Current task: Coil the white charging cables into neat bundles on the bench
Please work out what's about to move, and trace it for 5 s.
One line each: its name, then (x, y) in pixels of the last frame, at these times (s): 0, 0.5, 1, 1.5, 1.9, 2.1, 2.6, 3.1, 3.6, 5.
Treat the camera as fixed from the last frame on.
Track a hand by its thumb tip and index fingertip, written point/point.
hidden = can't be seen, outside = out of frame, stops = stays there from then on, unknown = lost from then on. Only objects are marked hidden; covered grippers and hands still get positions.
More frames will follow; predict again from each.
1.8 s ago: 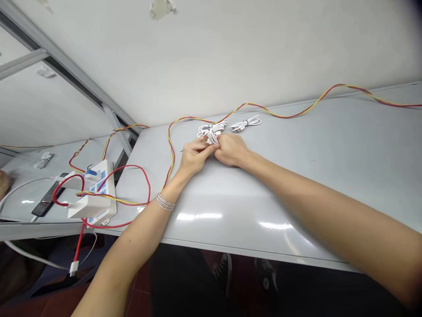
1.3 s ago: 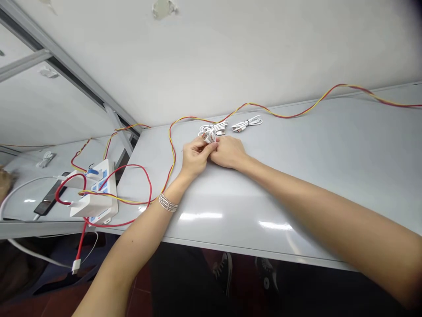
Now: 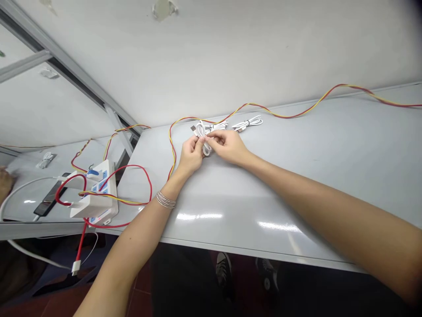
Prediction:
white charging cable: (203, 139) (206, 142) (206, 141) (210, 142) (211, 142) (212, 140) (214, 139) (213, 139) (214, 139) (217, 142)
left hand: (209, 132)/(205, 142) (212, 136)/(206, 147) (213, 135)/(208, 147) (214, 139)/(210, 152) (215, 138)/(215, 151) (215, 136)/(214, 152) (218, 139)/(216, 151) (217, 140)/(212, 154) (217, 140)/(212, 156) (220, 145)/(217, 158)
right hand: (206, 139)/(205, 142) (205, 138)/(207, 145) (205, 137)/(211, 148) (206, 142)/(211, 146) (209, 141)/(213, 143) (211, 138)/(217, 142) (212, 135)/(219, 138) (212, 137)/(218, 139) (212, 137)/(217, 140) (214, 141)/(219, 134)

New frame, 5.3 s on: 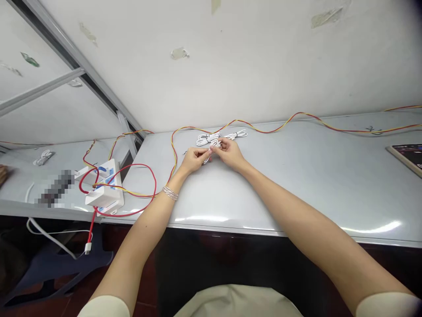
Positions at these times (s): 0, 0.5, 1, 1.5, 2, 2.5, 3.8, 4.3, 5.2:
black twist tie: (185, 153) (185, 153) (185, 153) (185, 153) (185, 153) (185, 153) (185, 153) (185, 153) (194, 153)
left hand: (215, 150)/(211, 161) (213, 149)/(210, 156) (212, 149)/(210, 157) (214, 150)/(214, 150) (212, 147)/(211, 152) (211, 144)/(209, 145) (211, 144)/(208, 152) (209, 145)/(211, 151) (188, 152)/(190, 153)
right hand: (208, 146)/(214, 144) (207, 143)/(217, 150) (207, 142)/(213, 151) (208, 142)/(217, 148) (209, 144)/(210, 151) (207, 148)/(204, 148) (206, 147)/(208, 157) (206, 147)/(208, 155) (208, 144)/(213, 150)

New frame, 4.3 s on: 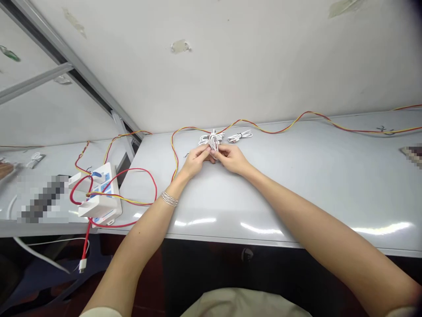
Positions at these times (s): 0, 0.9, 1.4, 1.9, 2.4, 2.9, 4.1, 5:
black twist tie: (185, 156) (197, 156) (208, 152) (210, 152) (210, 153) (210, 155) (211, 161) (209, 161)
left hand: (214, 149)/(216, 155) (190, 154)/(192, 156) (205, 155)/(209, 154) (208, 152)/(211, 150) (215, 154)/(213, 153) (216, 153)/(212, 157) (215, 155)/(213, 154) (214, 151)/(209, 154)

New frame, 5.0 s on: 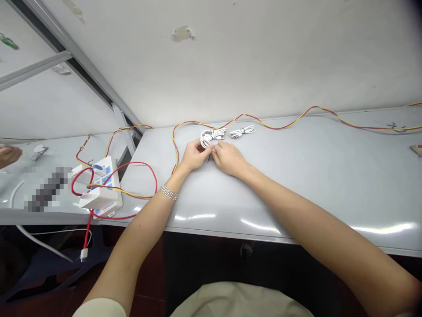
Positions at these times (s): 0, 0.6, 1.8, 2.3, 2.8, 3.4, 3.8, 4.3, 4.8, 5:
white charging cable: (208, 143) (209, 144) (210, 146) (211, 146) (210, 146) (208, 145) (209, 147) (210, 149) stops
black twist tie: (210, 156) (211, 148) (214, 146) (214, 146) (214, 146) stops
left hand: (216, 146)/(210, 148) (214, 145)/(210, 147) (215, 146)/(210, 148) (216, 148)/(210, 150) (217, 146)/(212, 150) (215, 147)/(210, 151) (214, 148)/(209, 154) stops
right hand: (211, 151)/(213, 153) (209, 153)/(212, 148) (217, 146)/(218, 145) (219, 146)/(218, 146) (218, 149)/(216, 140) (210, 155)/(213, 145) (211, 151)/(214, 149) (213, 150)/(214, 148) stops

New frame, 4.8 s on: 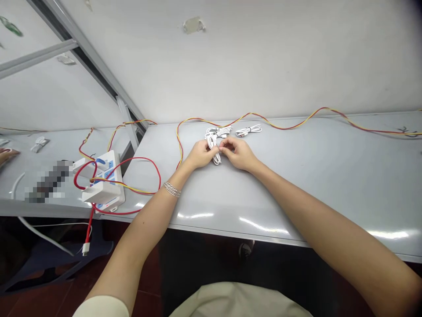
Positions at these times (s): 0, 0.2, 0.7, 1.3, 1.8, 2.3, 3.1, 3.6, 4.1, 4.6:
left hand: (217, 148)/(212, 154) (218, 147)/(214, 153) (217, 149)/(213, 152) (216, 147)/(213, 151) (218, 143)/(212, 153) (219, 140)/(215, 151) (222, 144)/(222, 140) (222, 145)/(221, 143) stops

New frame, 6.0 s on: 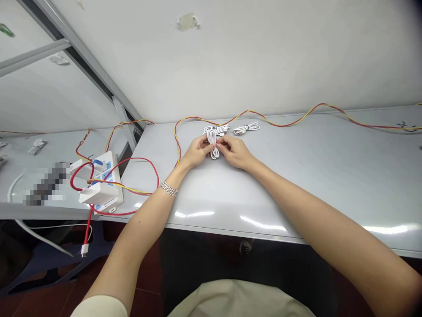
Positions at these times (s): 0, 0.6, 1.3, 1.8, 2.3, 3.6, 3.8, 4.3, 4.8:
left hand: (221, 144)/(217, 142) (221, 146)/(219, 139) (223, 146)/(218, 144) (222, 151)/(216, 133) (221, 147)/(220, 140) (221, 149)/(218, 135) (221, 147)/(219, 141) (221, 147)/(217, 140) (219, 145)/(213, 132)
right hand: (216, 145)/(219, 149) (217, 143)/(221, 147) (216, 142)/(223, 144) (218, 143)/(222, 144) (215, 144)/(219, 144) (216, 142)/(221, 144) (217, 146)/(220, 145) (215, 141)/(220, 144) (216, 145)/(219, 139)

